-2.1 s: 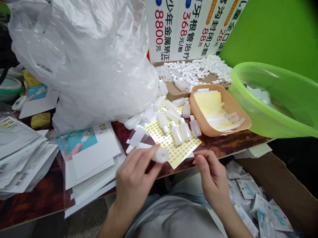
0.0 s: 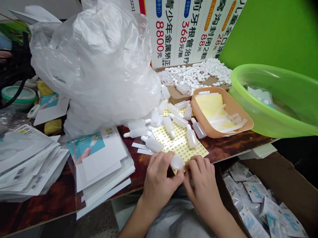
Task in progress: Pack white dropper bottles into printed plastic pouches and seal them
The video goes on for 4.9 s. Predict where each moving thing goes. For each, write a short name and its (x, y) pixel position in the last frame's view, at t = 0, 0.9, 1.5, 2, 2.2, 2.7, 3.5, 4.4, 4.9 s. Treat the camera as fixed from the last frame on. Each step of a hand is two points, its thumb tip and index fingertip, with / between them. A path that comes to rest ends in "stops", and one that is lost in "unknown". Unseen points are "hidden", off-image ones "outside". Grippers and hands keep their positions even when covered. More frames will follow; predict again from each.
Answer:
white dropper bottle: (176, 163) (179, 167) (183, 164) (183, 165) (184, 165) (183, 168) (160, 148) (147, 157) (147, 157)
white dropper bottle: (191, 137) (191, 137) (191, 137) (191, 137) (191, 137) (191, 137) (191, 137) (189, 140) (178, 162)
yellow sticker sheet: (180, 144) (176, 143) (176, 143) (176, 143) (176, 143) (176, 143) (180, 149) (188, 150) (180, 144)
left hand: (176, 164)/(177, 158) (178, 166)/(179, 162) (182, 165)/(180, 162) (182, 165)/(181, 162) (182, 165)/(182, 162) (179, 166)/(181, 163) (160, 151)/(157, 140) (187, 146)/(189, 136) (182, 167)/(179, 160)
right hand: (189, 170)/(185, 169) (188, 162)/(187, 172) (190, 162)/(191, 170) (187, 163)/(189, 170) (189, 163)/(190, 169) (187, 160)/(187, 162) (193, 168)/(190, 166) (190, 168)/(188, 170) (191, 169)/(187, 171)

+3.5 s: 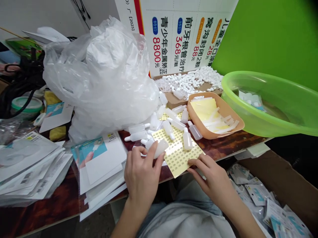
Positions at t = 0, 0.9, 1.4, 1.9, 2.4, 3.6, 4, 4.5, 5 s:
white dropper bottle: (159, 149) (145, 157) stops
white dropper bottle: (187, 139) (185, 140) (176, 162) (182, 166) (181, 165) (180, 165) (182, 167) (182, 166) (179, 171)
yellow sticker sheet: (179, 151) (185, 152) (178, 146) (179, 147) (179, 147) (177, 153) stops
left hand: (159, 152)/(156, 142) (184, 146)/(185, 137) (180, 167)/(177, 160) (184, 170)/(181, 160) (182, 168)/(180, 160) (182, 169)/(179, 160) (182, 169)/(180, 161) (183, 170)/(180, 161) (182, 172)/(180, 165)
right hand: (191, 168)/(189, 167) (188, 169)/(186, 170) (189, 169)/(186, 172) (190, 168)/(187, 173) (191, 172)/(186, 170) (188, 168)/(185, 172) (188, 169)/(191, 179) (188, 166)/(187, 161) (180, 164)/(186, 167)

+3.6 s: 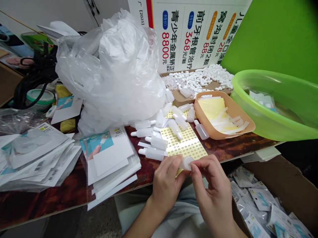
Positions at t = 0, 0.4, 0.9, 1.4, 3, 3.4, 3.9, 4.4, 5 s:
white dropper bottle: (186, 163) (188, 165) (188, 165) (186, 169) hidden (198, 135) (222, 140) (200, 143) (212, 143)
white dropper bottle: (175, 129) (175, 129) (175, 129) (175, 129) (175, 129) (175, 129) (178, 139) (182, 154) (168, 142)
left hand: (187, 168)/(185, 159) (188, 168)/(186, 159) (188, 168)/(186, 160) (188, 171)/(186, 163) (107, 166)/(105, 162) (105, 157)/(92, 159) (177, 137)/(180, 129) (173, 153)/(177, 146) (166, 144)/(168, 139)
right hand: (195, 167)/(192, 170) (195, 167)/(197, 178) (194, 165)/(194, 160) (187, 163)/(193, 166) unknown

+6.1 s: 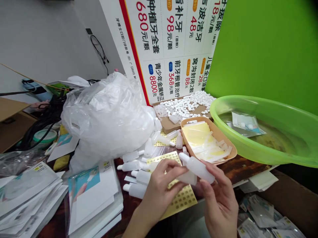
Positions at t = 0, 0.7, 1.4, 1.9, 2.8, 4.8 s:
white dropper bottle: (198, 168) (144, 195) (139, 180) (138, 191) (140, 214) hidden
white dropper bottle: (186, 177) (128, 197) (133, 190) (131, 201) (141, 197) hidden
printed plastic pouch: (92, 194) (92, 194) (94, 197) (80, 211) hidden (148, 177)
left hand: (182, 177)/(187, 170) (115, 197)/(122, 187) (76, 204)/(71, 214) (56, 217)/(59, 213) unknown
right hand: (203, 182)/(206, 170) (154, 207)/(143, 204) (147, 197)/(127, 206) (148, 208)/(127, 218) (145, 221)/outside unknown

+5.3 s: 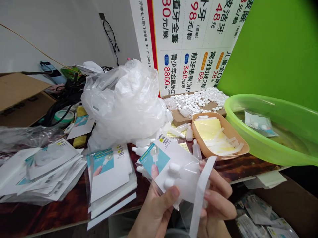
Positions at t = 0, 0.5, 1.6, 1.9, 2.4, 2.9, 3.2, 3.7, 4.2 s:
white dropper bottle: (182, 188) (168, 175) (146, 174) (136, 173) (135, 171) (136, 172) (139, 172) (130, 176) (126, 173)
white dropper bottle: (187, 173) (178, 165) (156, 161) (145, 159) (142, 158) (145, 161) (146, 161) (140, 162) (137, 159)
printed plastic pouch: (170, 169) (169, 168) (158, 172) (146, 168) (145, 175) (149, 175) (150, 175) (145, 177) (144, 171)
left hand: (179, 182)/(166, 156) (164, 172)/(163, 154) (157, 185)/(165, 164) (149, 171)/(149, 158) (134, 166)/(141, 161) (136, 171)/(144, 159) (140, 169)/(146, 161) (136, 177)/(139, 162) (127, 176)/(134, 162)

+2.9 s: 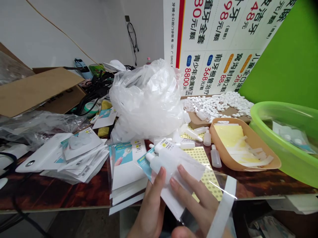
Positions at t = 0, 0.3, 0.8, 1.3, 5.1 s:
white dropper bottle: (160, 167) (161, 167) (153, 170) (149, 167) hidden
white dropper bottle: (168, 157) (168, 158) (162, 158) (160, 154) hidden
printed plastic pouch: (171, 172) (171, 172) (166, 174) (166, 167) (60, 148)
left hand: (161, 166)/(164, 156) (164, 165)/(165, 158) (161, 171)/(159, 158) (152, 169)/(156, 157) (119, 168)/(113, 168)
right hand: (173, 237)/(172, 182) (173, 212)/(172, 183) (168, 211)/(164, 190) (168, 191)/(164, 183) unknown

